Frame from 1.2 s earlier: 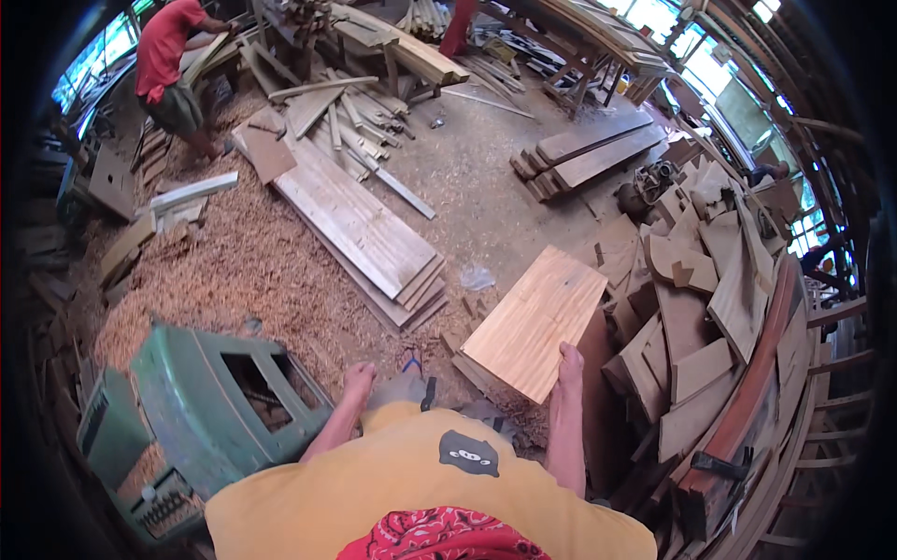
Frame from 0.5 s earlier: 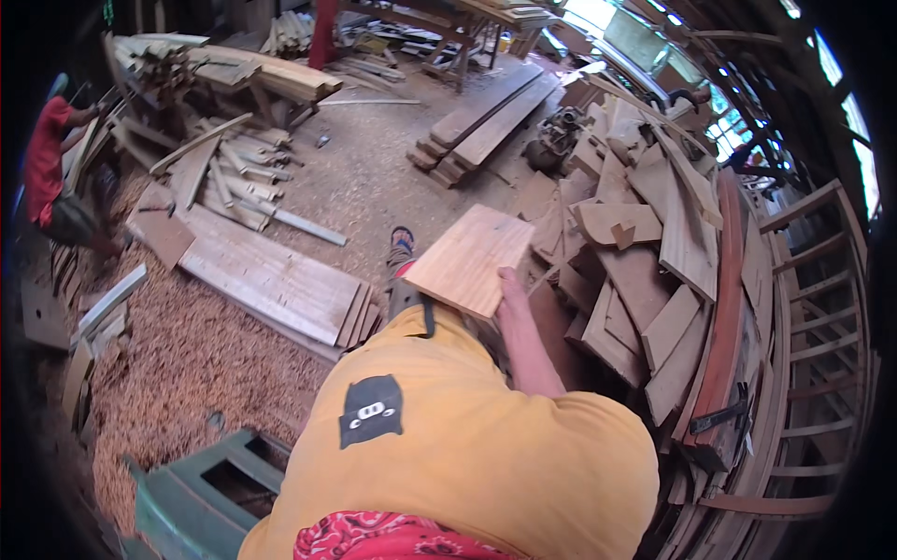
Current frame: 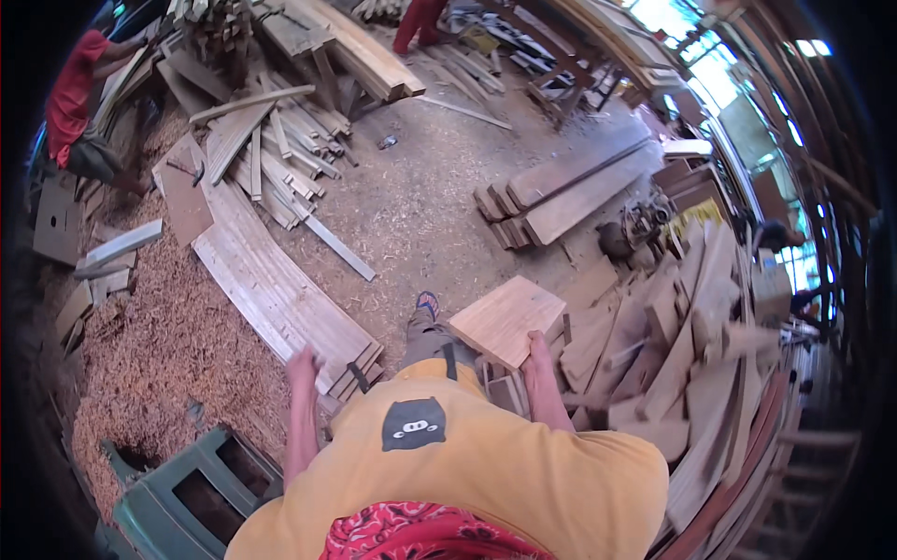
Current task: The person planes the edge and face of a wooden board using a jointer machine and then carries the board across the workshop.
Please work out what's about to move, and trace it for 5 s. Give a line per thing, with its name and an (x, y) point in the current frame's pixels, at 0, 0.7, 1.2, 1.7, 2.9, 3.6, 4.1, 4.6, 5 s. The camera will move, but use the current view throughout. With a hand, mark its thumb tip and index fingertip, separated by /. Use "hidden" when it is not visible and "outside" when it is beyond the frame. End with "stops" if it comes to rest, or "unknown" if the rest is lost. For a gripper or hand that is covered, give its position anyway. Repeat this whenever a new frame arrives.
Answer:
light wooden board: (507, 321) (538, 174) (483, 65) (461, 27) outside outside outside outside outside
left hand: (310, 339)/(316, 347) (359, 240)/(362, 244) (444, 96)/(440, 98) (471, 25)/(471, 32) outside/(386, 5) outside outside outside outside
right hand: (531, 331)/(525, 324) (562, 181)/(553, 183) (508, 66)/(498, 74) (478, 33)/(467, 40) (483, 35)/(487, 39) outside outside outside outside

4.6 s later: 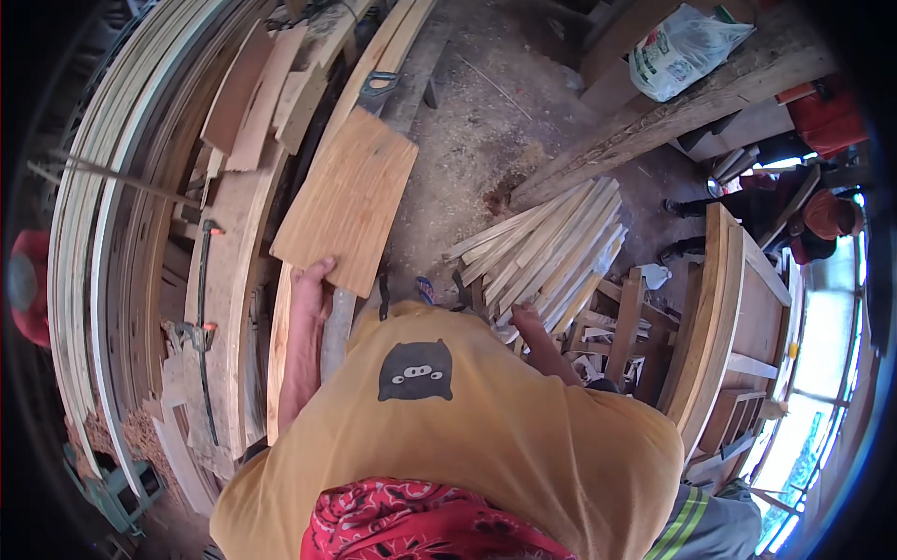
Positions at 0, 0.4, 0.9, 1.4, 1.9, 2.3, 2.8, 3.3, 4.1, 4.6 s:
light wooden board: (348, 199) (426, 100) (453, 41) (521, 32) (610, 50) (641, 56) (679, 84) (717, 122) (755, 205) (767, 245)
left hand: (330, 258)/(323, 238) (393, 132)/(390, 121) (428, 57)/(428, 57) (494, 33)/(494, 35) (586, 35)/(589, 41) (625, 40)/(627, 49) (670, 72)/(668, 78) (712, 116)/(710, 119) (754, 199)/(752, 200) (768, 233)/(764, 236)
right hand: (510, 301)/(511, 311) (513, 288)/(514, 289) (574, 150)/(572, 160) (523, 203)/(523, 210) (581, 173)/(576, 179) (580, 147)/(575, 150) (611, 143)/(606, 144) (669, 173)/(664, 173) (694, 205)/(691, 204) (722, 255)/(720, 254)

